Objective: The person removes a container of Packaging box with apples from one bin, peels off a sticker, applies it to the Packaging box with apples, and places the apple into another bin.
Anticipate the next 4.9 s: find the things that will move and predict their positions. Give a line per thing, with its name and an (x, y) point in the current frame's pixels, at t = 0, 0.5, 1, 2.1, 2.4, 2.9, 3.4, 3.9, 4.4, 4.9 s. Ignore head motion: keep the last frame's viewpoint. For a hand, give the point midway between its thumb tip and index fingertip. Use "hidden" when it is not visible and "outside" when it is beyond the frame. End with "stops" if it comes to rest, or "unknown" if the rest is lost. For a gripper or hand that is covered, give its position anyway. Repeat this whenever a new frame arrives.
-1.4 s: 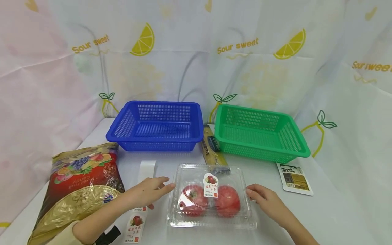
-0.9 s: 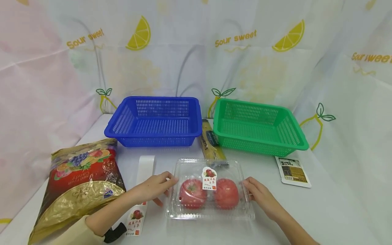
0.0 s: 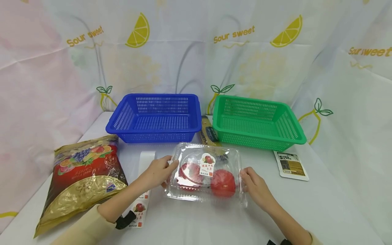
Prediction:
clear plastic box of apples: (207, 174) (210, 165) (219, 153) (235, 131) (241, 125) (245, 117) (250, 113) (253, 113) (254, 117) (253, 120)
left hand: (174, 161) (177, 148) (186, 134) (201, 116) (208, 109) (214, 104) (221, 102) (225, 103) (228, 108) (228, 113)
right hand: (238, 174) (243, 166) (253, 154) (268, 134) (273, 126) (277, 116) (279, 112) (278, 111) (276, 115) (275, 116)

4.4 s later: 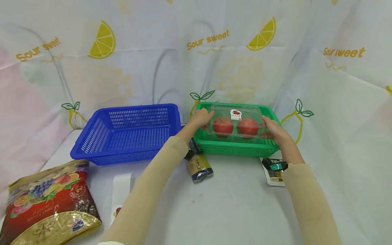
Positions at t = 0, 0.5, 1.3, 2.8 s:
left hand: (208, 116) (209, 121) (210, 123) (202, 122)
right hand: (258, 119) (257, 121) (254, 126) (254, 120)

